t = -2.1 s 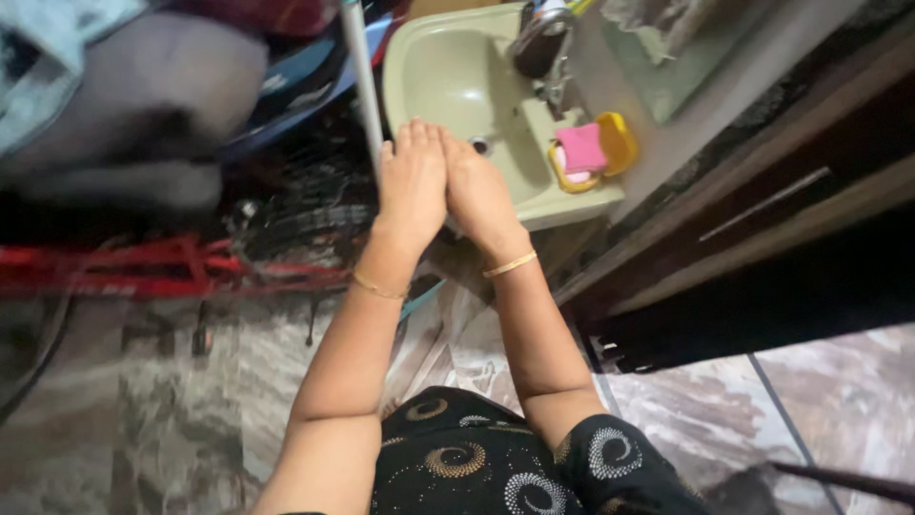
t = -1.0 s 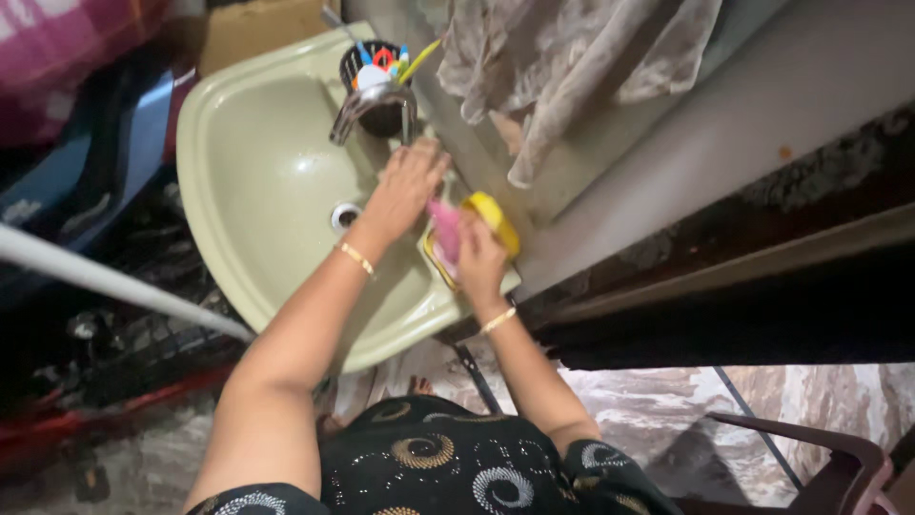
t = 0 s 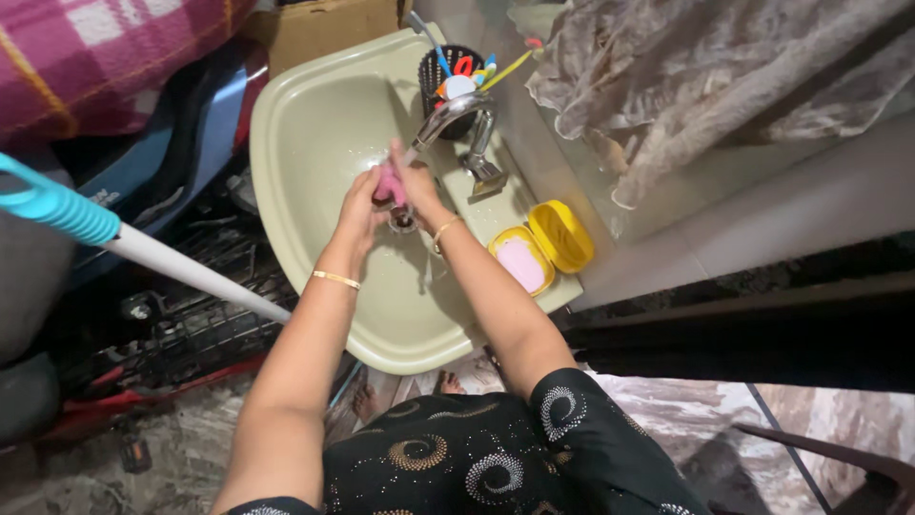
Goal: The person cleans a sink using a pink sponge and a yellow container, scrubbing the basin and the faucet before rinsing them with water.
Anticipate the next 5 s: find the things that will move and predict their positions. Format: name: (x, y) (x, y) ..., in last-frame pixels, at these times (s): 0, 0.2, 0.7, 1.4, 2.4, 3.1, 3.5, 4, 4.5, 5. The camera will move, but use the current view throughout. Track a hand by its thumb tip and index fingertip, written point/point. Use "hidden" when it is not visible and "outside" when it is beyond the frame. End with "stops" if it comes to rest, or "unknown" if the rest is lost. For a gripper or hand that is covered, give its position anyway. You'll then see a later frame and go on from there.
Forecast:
pink sponge: (389, 186) (384, 154) (380, 172) (388, 167) (515, 265) (516, 258) (524, 257) (526, 260) (513, 258) (527, 269)
black toothbrush holder with toiletries: (455, 86) (455, 86) (455, 86) (455, 86) (455, 86) (455, 86) (466, 98) (316, 156) (267, 341) (260, 339)
floor wiper with white pole and teal grip: (193, 272) (193, 272) (169, 267) (25, 454) (46, 415) stops
chrome faucet handle: (488, 180) (488, 180) (488, 180) (488, 180) (511, 174) (507, 187) stops
left hand: (373, 171)/(381, 172) (374, 161)/(395, 162) (282, 226)/(219, 224) (16, 409)/(32, 443) (513, 226)/(526, 196) (468, 251)/(488, 229) (445, 127)/(438, 90) (300, 195)/(288, 183) (265, 367)/(255, 365) (235, 363)/(230, 355)
right hand: (385, 151)/(380, 164) (379, 165)/(384, 156) (388, 173)/(390, 155) (392, 152)/(394, 149) (518, 272)/(521, 256) (506, 278)/(516, 253) (508, 270)/(531, 249) (514, 269)/(537, 243) (503, 271)/(529, 243) (520, 265)/(529, 258)

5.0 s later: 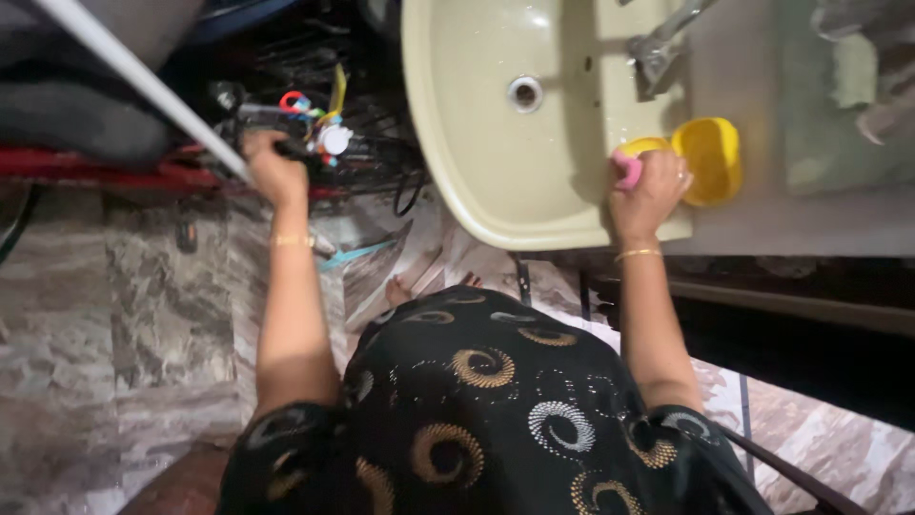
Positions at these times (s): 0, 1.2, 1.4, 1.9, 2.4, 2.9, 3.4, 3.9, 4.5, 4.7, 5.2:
pink sponge: (628, 173) (393, 43) outside (440, 131) outside outside (569, 75) outside outside (457, 95) outside
left hand: (284, 145)/(283, 133) (360, 148)/(360, 122) (354, 159)/(353, 136) (384, 110)/(392, 82) (480, 85)/(433, 24) (486, 87)/(437, 20) (484, 89)/(439, 28) (483, 81)/(436, 17) (481, 79)/(442, 21) (486, 65)/outside (465, 60)/(419, 3)
right hand: (619, 166)/(633, 164) (389, 74)/(382, 30) outside (433, 173)/(429, 115) outside outside (560, 114)/(571, 66) (438, 9)/outside outside (453, 141)/(454, 93) (424, 25)/outside

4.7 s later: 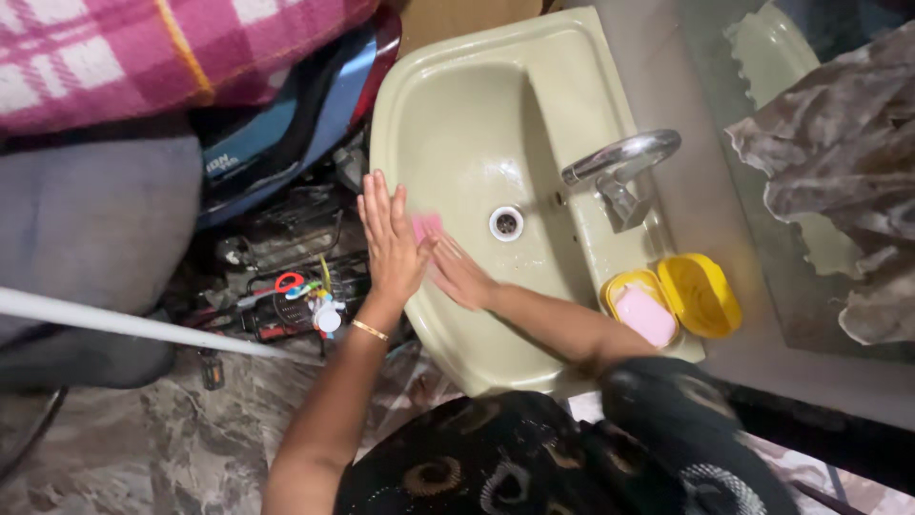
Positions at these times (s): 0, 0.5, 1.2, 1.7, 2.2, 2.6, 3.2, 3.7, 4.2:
pink sponge: (427, 229) (394, 144) (449, 137) (441, 256) (509, 202) (402, 179) (517, 257) (472, 133) (540, 273)
left hand: (438, 228)/(394, 179) (415, 235)/(374, 188) (398, 303)/(381, 252) (459, 281)/(429, 226) (466, 280)/(431, 230) (459, 277)/(418, 219) (470, 271)/(433, 224) (472, 266)/(433, 214) (477, 263)/(446, 223)
right hand: (429, 270)/(425, 227) (389, 182)/(396, 145) (426, 173)/(444, 134) (419, 289)/(422, 239) (486, 248)/(500, 209) (407, 206)/(410, 177) (491, 278)/(498, 270) (463, 170)/(462, 156) (510, 289)/(513, 276)

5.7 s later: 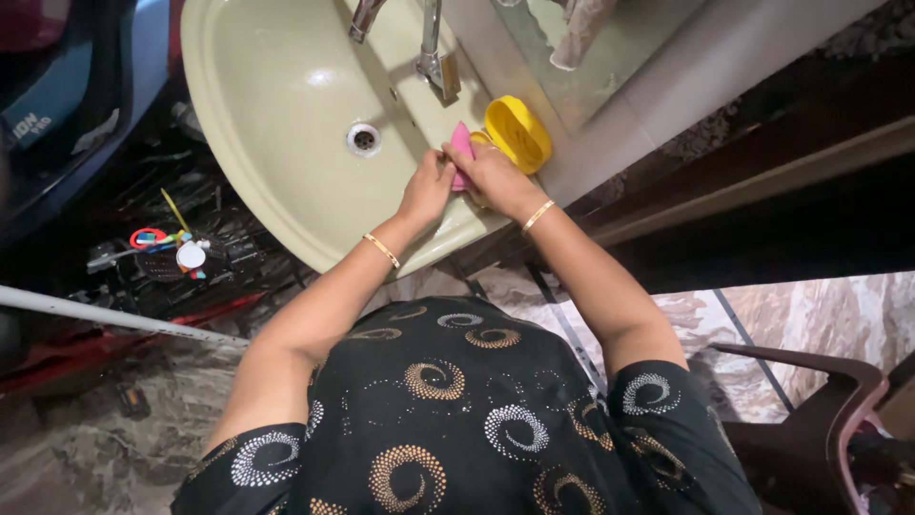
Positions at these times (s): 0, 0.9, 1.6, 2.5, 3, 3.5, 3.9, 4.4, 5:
pink sponge: (459, 154) (418, 107) (411, 170) (533, 199) (544, 211) (541, 200) (549, 194) (547, 185) (387, 198)
yellow soap case: (509, 139) (509, 139) (509, 139) (509, 139) (494, 163) (474, 162) (481, 176) (494, 174) (327, 273)
pale pink soap bar: hidden (418, 157) (380, 164) (493, 170) (491, 173) hidden hidden hidden hidden
left hand: (453, 163)/(441, 155) (382, 125)/(427, 110) (352, 143)/(391, 134) (485, 178)/(499, 157) (498, 171)/(520, 123) (514, 153)/(512, 141) (519, 145)/(515, 131) (517, 177)/(521, 150) (339, 302)/(287, 268)
right hand: (470, 181)/(447, 146) (426, 109)/(421, 84) (376, 160)/(391, 170) (564, 189)/(540, 175) (572, 205)/(550, 190) (570, 188)/(544, 174) (577, 183)/(559, 169) (576, 175)/(556, 165) (398, 196)/(393, 180)

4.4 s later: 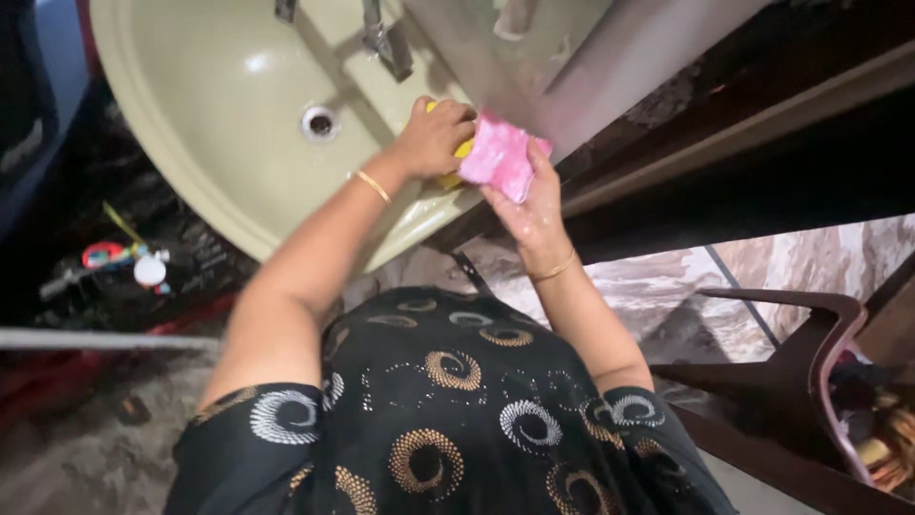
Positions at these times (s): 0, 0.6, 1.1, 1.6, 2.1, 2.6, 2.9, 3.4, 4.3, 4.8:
pink sponge: (502, 156) (330, 187) (186, 260) (215, 256) (317, 181) (197, 65) (325, 176) (104, 53) (292, 245) (389, 106)
yellow soap case: (450, 146) (262, 282) (222, 298) (211, 270) stops
left hand: (471, 149)/(472, 119) (295, 301)/(234, 272) (239, 305)/(189, 294) (162, 289)/(137, 277) (240, 208)/(195, 179) (210, 200)/(159, 174) (219, 192)/(181, 171) (185, 186)/(138, 161) (245, 189)/(213, 165) (271, 179)/(260, 160)
right hand: (531, 142)/(509, 133) (339, 185)/(336, 167) (190, 261)/(187, 251) (224, 271)/(222, 247) (323, 219)/(319, 181) (201, 96)/(192, 56) (316, 203)/(329, 188) (118, 88)/(89, 47) (294, 262)/(296, 251) (392, 149)/(395, 116)

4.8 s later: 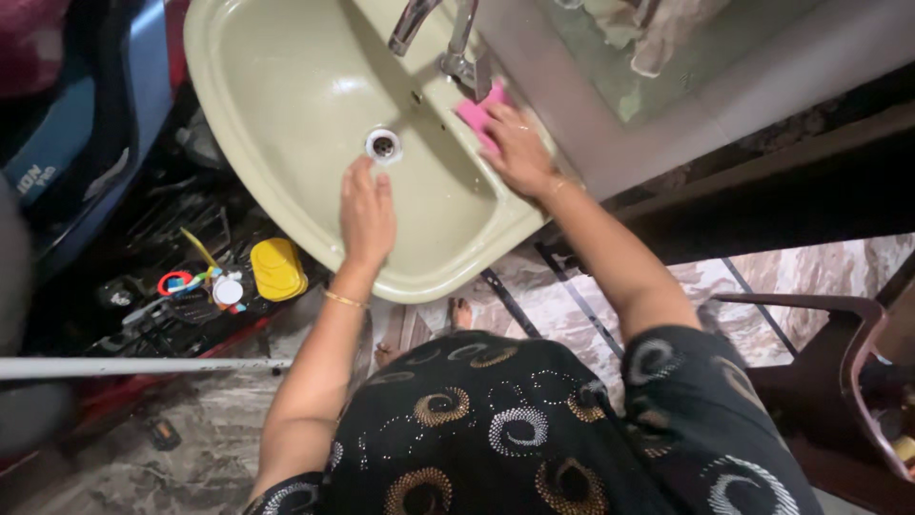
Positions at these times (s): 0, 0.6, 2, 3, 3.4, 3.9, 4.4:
pink sponge: (482, 114) (510, 105) outside (525, 57) (640, 136) (514, 114) (512, 117)
left hand: (383, 178)/(369, 159) (490, 175)/(468, 148) (497, 174)/(467, 142) (518, 182)/(500, 133) (515, 182)/(494, 133) (507, 182)/(481, 133) (463, 189)/(424, 147)
right hand: (481, 154)/(486, 124) (499, 139)/(510, 98) (498, 19)/outside (532, 96)/(523, 56) (627, 176)/(627, 151) (504, 144)/(518, 117) (525, 133)/(521, 109)

